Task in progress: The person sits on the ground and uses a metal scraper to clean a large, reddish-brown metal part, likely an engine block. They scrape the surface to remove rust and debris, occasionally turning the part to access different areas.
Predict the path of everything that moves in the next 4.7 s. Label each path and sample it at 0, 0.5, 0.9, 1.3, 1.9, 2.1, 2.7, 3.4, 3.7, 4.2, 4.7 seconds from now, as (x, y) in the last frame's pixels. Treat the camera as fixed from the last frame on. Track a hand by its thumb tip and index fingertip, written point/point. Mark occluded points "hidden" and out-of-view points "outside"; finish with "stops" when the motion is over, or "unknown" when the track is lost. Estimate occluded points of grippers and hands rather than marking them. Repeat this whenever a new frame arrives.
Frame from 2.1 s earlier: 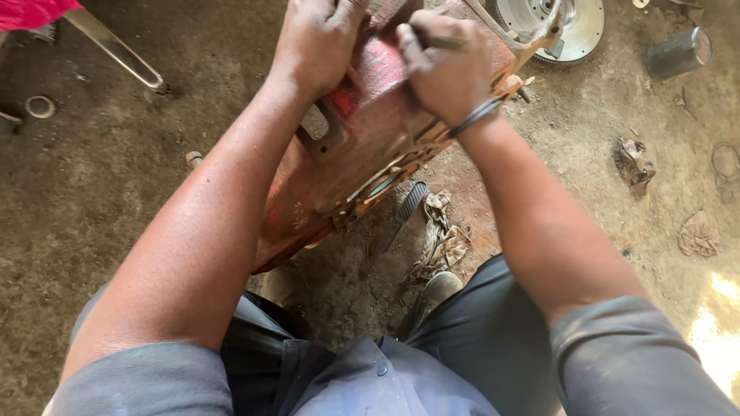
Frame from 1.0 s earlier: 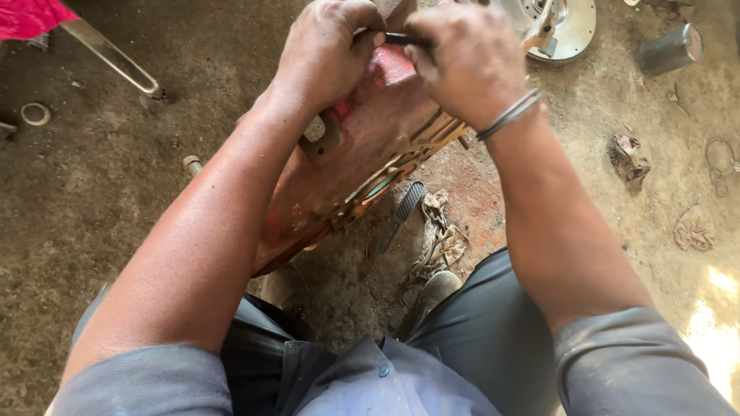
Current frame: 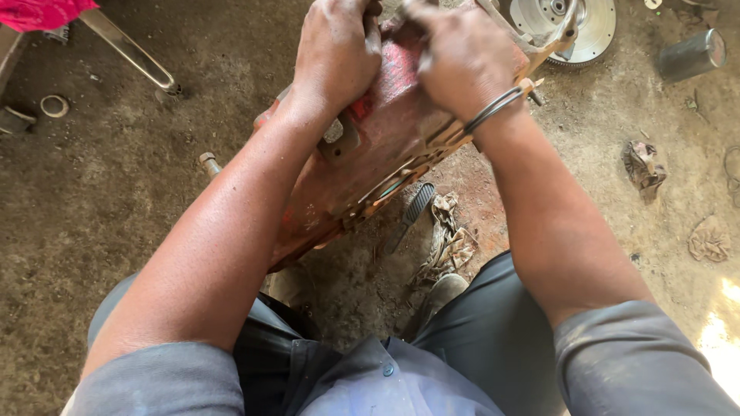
right hand: (429, 42)/(410, 4) (441, 35)/(415, 2) (413, 54)/(395, 23) (433, 34)/(418, 9) (418, 47)/(403, 13) (424, 38)/(400, 13) (433, 33)/(415, 9) (424, 48)/(400, 13) (423, 53)/(398, 20) (466, 26)/(451, 15) (444, 43)/(431, 11)

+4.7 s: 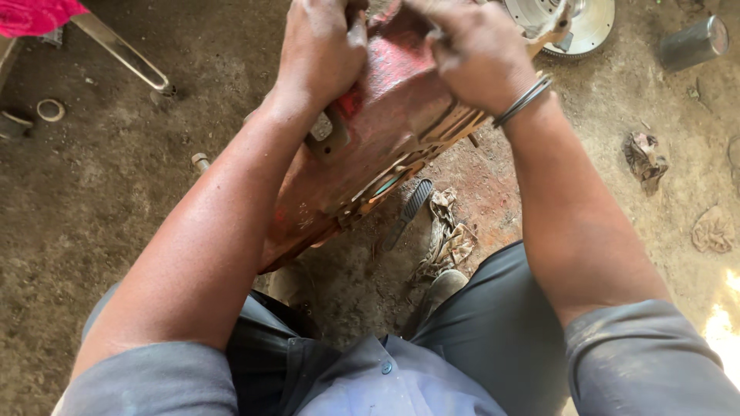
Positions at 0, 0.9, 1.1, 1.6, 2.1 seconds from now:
left hand: (361, 12)/(357, 4) (369, 23)/(364, 8) (367, 25)/(364, 7) (323, 44)/(290, 67) (314, 48)/(287, 73)

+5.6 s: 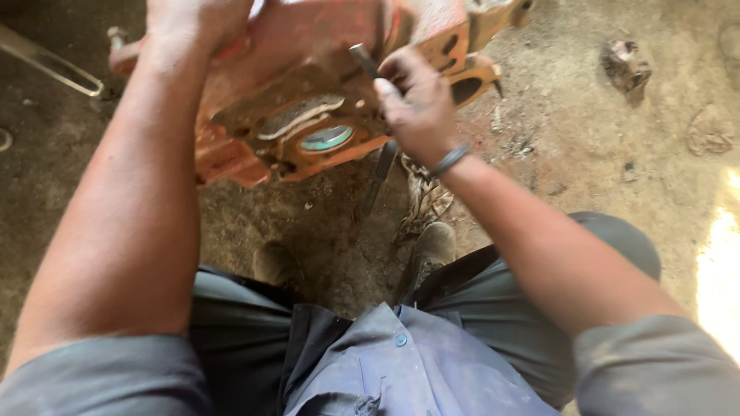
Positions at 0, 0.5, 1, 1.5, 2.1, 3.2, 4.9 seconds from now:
flat metal scraper: (372, 69) outside outside outside outside outside hidden
right hand: (387, 81)/(386, 75) outside outside outside outside (408, 2)/outside unknown

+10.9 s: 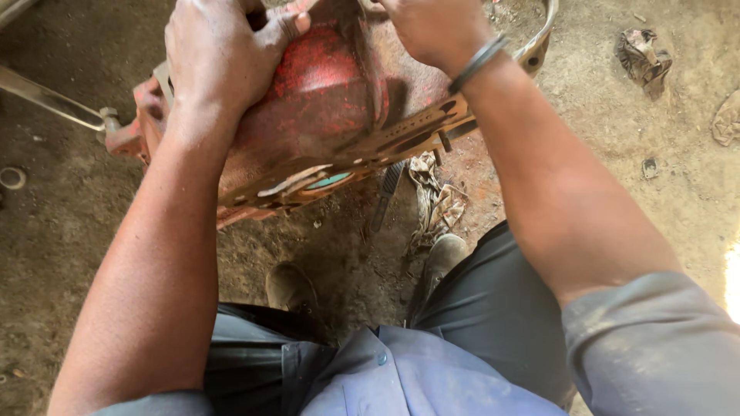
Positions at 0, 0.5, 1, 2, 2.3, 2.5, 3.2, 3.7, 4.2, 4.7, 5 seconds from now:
reddish-brown cast metal engine housing: (320, 113) (319, 115) (325, 118) (314, 123) (313, 127) (319, 128) (325, 120) (322, 118) stops
flat metal scraper: hidden hidden hidden (414, 6) (418, 6) outside outside outside outside outside outside
left hand: (301, 26)/(257, 20) (302, 24)/(256, 16) (304, 29)/(263, 22) (314, 28)/(279, 28) (317, 34)/(280, 35) (317, 36)/(283, 36) (323, 34)/(284, 34) (321, 32)/(283, 30) (319, 33)/(279, 34) stops

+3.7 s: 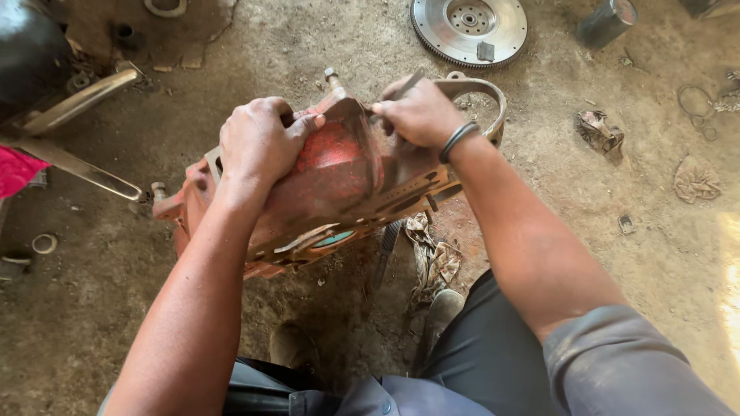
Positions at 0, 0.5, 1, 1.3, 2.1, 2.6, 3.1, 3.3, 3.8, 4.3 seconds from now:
flat metal scraper: (400, 91) (421, 78) (426, 78) (425, 82) (434, 74) (423, 77) (428, 77) (411, 81) (406, 83) (400, 83)
right hand: (381, 100)/(380, 107) (405, 96)/(414, 92) (408, 94)/(415, 93) (408, 96)/(416, 92) (412, 84)/(416, 86) (401, 95)/(405, 95) (402, 93)/(408, 93) (396, 97)/(397, 97) (395, 92)/(398, 98) (382, 97)/(385, 96)

